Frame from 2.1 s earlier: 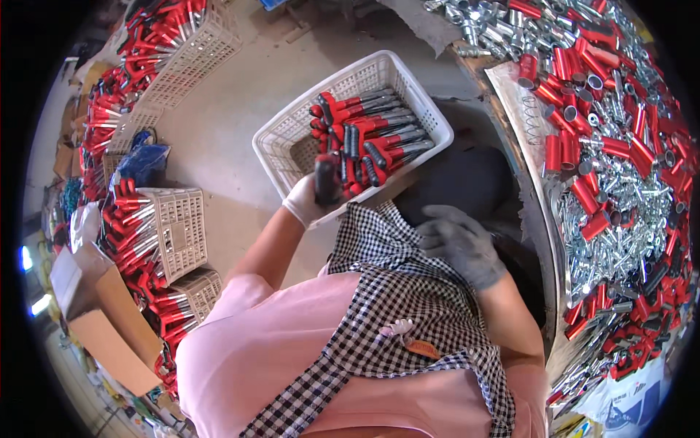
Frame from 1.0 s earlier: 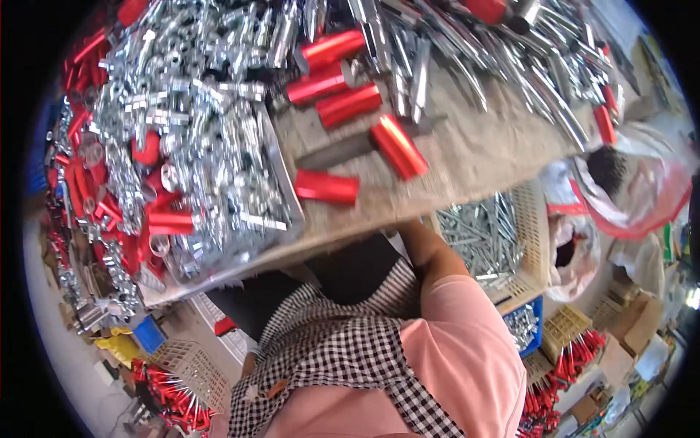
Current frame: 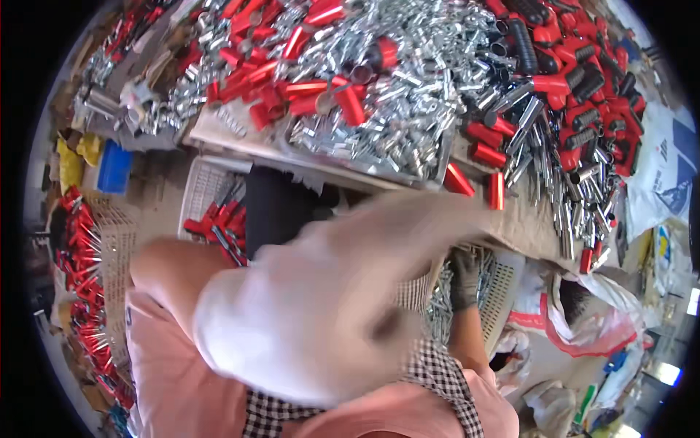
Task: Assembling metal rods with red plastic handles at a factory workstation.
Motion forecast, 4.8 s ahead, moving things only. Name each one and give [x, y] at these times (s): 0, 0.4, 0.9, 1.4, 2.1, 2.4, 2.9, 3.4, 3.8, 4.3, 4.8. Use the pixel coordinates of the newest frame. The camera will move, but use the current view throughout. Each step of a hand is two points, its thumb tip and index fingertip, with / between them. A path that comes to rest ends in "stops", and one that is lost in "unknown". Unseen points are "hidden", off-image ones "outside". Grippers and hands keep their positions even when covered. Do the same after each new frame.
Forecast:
steel piston rod: hidden hidden hidden hidden [537, 167] [580, 148] [451, 164] [517, 147] [467, 186] [385, 232] [440, 185]
short steel inner sleeve: hidden hidden hidden hidden hidden hidden hidden hidden outside [353, 219] [443, 139]
silver coil spring: [230, 120] [230, 120] [230, 120] [230, 120] [230, 120] [230, 120] [230, 120] [230, 120] [230, 120] [230, 120] [252, 120]
left hand: [397, 319]/[455, 236] [403, 377]/[477, 333] [354, 291]/[419, 231] [391, 223]/[427, 207] [381, 236]/[402, 229] [369, 221]/[388, 208] [298, 36]/[302, 30] outside outside [356, 235]/[373, 213] [268, 135]/[263, 104]
right hand: [448, 260]/[449, 252] [486, 229]/[499, 203] [490, 148]/[499, 135] [522, 171]/[540, 156] [533, 172]/[535, 155] [603, 171]/[605, 149] [461, 170]/[439, 195] [494, 157]/[500, 123] [448, 207]/[460, 176] [354, 261]/[369, 186] [429, 191]/[426, 183]

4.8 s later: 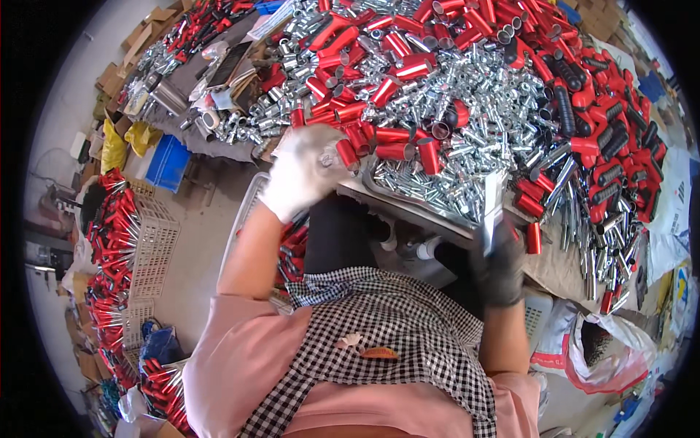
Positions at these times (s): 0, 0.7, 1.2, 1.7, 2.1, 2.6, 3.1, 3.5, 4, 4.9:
steel piston rod: [489, 232] [464, 264] [451, 282] [471, 273] [513, 268] [506, 271] [485, 267] [468, 267] [458, 282] hidden
short steel inner sleeve: [493, 195] [427, 247] [438, 273] [463, 266] [501, 247] [494, 249] [468, 246] [445, 244] hidden hidden
silver coil spring: [327, 159] [399, 234] hidden hidden hidden hidden hidden hidden hidden hidden
long chrome outer tube: [561, 181] [561, 181] [561, 181] [561, 181] [564, 183] [567, 185] [454, 141] [407, 187] [418, 260] [458, 265]
left hand: [347, 176]/[343, 147] [391, 252]/[410, 229] [425, 285]/[432, 263] [453, 267]/[451, 257] [556, 185]/[566, 181] [558, 169]/[557, 166] [463, 125]/[467, 134] [396, 186]/[389, 131] [391, 263]/[410, 242] [403, 212]/[405, 202]
right hand: [480, 237]/[477, 230] [454, 273]/[449, 248] [434, 293]/[448, 247] [448, 280]/[464, 240] [504, 276]/[508, 257] [498, 279]/[502, 261] [475, 275]/[481, 256] [455, 277]/[466, 256] [437, 290]/[453, 264] [457, 289]/[463, 269]

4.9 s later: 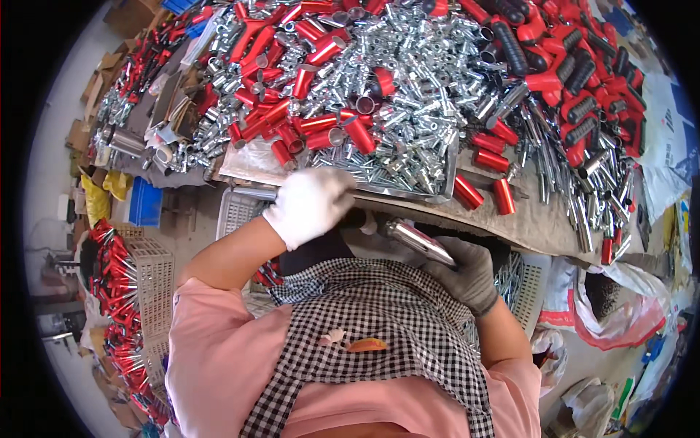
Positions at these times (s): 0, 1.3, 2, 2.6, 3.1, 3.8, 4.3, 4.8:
long chrome outer tube: [419, 242] [387, 233] [391, 225] [387, 255] [398, 262] [382, 271] [383, 268] [388, 281]
left hand: [346, 199]/[347, 187] [347, 164]/[354, 160] [342, 157]/[352, 154] [371, 232]/[378, 237] [375, 261]/[383, 255] [364, 275]/[361, 259] [373, 276]/[381, 252] [361, 284]/[370, 275]
right hand: [424, 267]/[428, 244] [393, 259]/[401, 233] [392, 249]/[399, 229] [386, 272]/[396, 233] [386, 276]/[399, 245] [384, 281]/[390, 251] [403, 274]/[405, 248] [402, 285]/[411, 262]

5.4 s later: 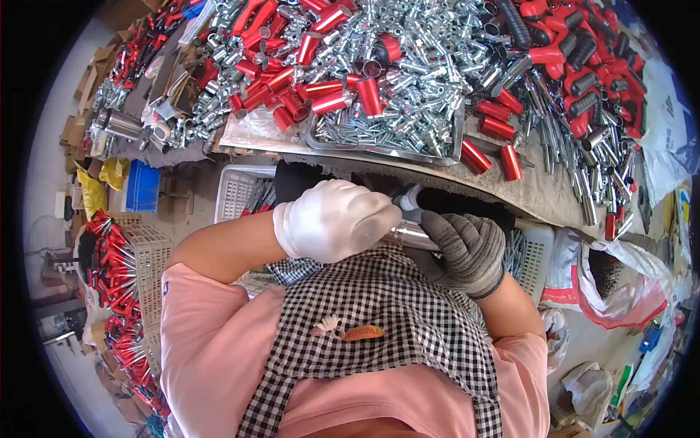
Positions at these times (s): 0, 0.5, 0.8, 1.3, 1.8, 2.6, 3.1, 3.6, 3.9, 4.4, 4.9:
long chrome outer tube: [409, 233] [402, 232] [399, 224] [401, 227] [405, 205] [426, 181] [415, 185] [386, 188] [394, 196] [355, 224] [368, 241]
red metal sleeve: [370, 96] [370, 96] [370, 96] [370, 96] [370, 96] [356, 117] [363, 151] [312, 126] [372, 159] [346, 165] [383, 191]
left hand: [369, 247]/[385, 222] [372, 244]/[386, 218] [371, 240]/[384, 213] [371, 242]/[382, 213] [380, 205]/[400, 149] [342, 134]/[350, 65] [357, 168]/[374, 134] [319, 134]/[318, 100] [360, 165]/[376, 122] [361, 152]/[380, 148] [391, 221]/[397, 216]
right hand: [416, 245]/[428, 216] [411, 247]/[422, 217] [409, 244]/[419, 207] [411, 245]/[422, 214] [432, 233]/[429, 196] [448, 224]/[428, 199] [439, 230]/[416, 202] [415, 231]/[396, 208] [411, 220]/[391, 201] [403, 231]/[407, 195] [489, 111]/[484, 100]

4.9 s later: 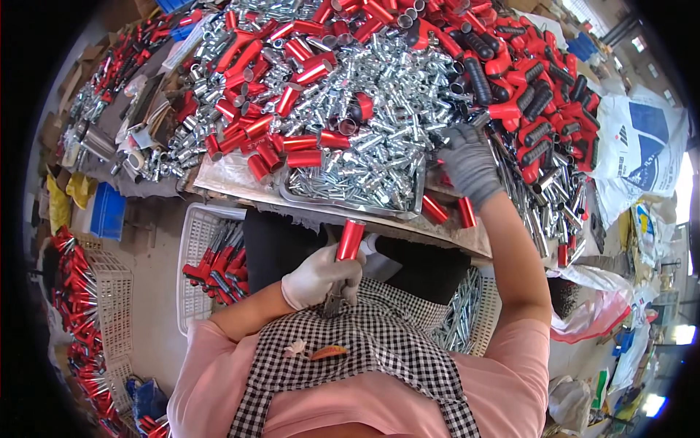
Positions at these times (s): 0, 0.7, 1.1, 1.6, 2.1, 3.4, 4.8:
long chrome outer tube: [338, 287] hidden hidden hidden [254, 228] hidden [328, 246]
red metal sleeve: [350, 241] [368, 249] [347, 222] [339, 230] [341, 233] [351, 290] [362, 248]
black coil spring: hidden [390, 244] [366, 213] [358, 222] [373, 235] hidden hidden
red and black plastic handle: [424, 32] [424, 32] [424, 32] [448, 30] [421, 241] [401, 292] [414, 266]
left hand: [359, 269]/[363, 264] [363, 262]/[351, 246] [353, 240]/[346, 221] [345, 246]/[339, 228] [318, 242]/[315, 224] [329, 305]/[326, 292] [322, 261]/[334, 236]
right hand: [446, 163]/[442, 153] [385, 240]/[380, 219] [398, 130]/[402, 90] [452, 28]/[445, 34] [419, 263]/[406, 223] [394, 304]/[375, 284] [399, 277]/[381, 239]

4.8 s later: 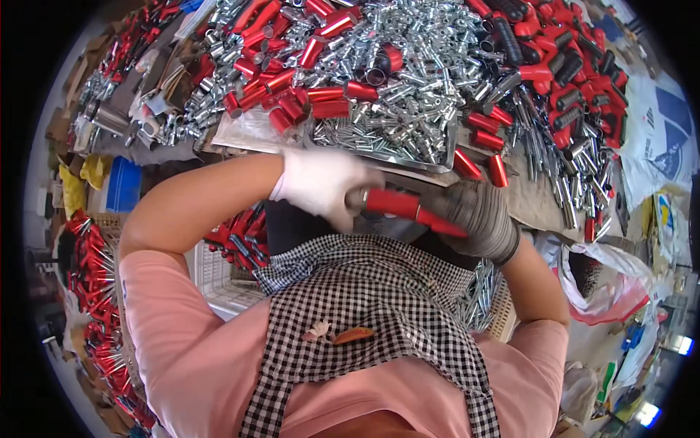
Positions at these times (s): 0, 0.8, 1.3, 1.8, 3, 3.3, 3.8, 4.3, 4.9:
long chrome outer tube: [357, 198] [355, 224] [329, 174] [297, 111] [343, 193] [329, 191] [269, 190] [274, 174] [289, 173]
red metal sleeve: [392, 203] [381, 226] [368, 230] [333, 173] hidden hidden hidden hidden hidden
red and black plastic handle: [448, 222] [428, 233] [415, 236] [360, 225] [263, 255] [252, 260] [219, 242] [225, 230] [243, 248]
small steel nozzle fitting: hidden hidden hidden hidden [454, 128] [437, 111] [278, 175] [286, 163] [291, 160]
left hand: [349, 214]/[363, 190] [356, 229]/[353, 222] [353, 233]/[351, 225] [284, 115]/[286, 101] [343, 202]/[353, 202] [334, 200]/[350, 182] [285, 201]/[285, 165] [275, 181]/[285, 180] [287, 177]/[297, 179]
right hand: [430, 234]/[414, 191] [422, 243]/[412, 219] [412, 244]/[393, 220] [353, 232]/[354, 189] [449, 148]/[450, 117] [436, 118]/[422, 108] [274, 185]/[258, 170] [232, 88]/[238, 81] [233, 42]/[237, 39]

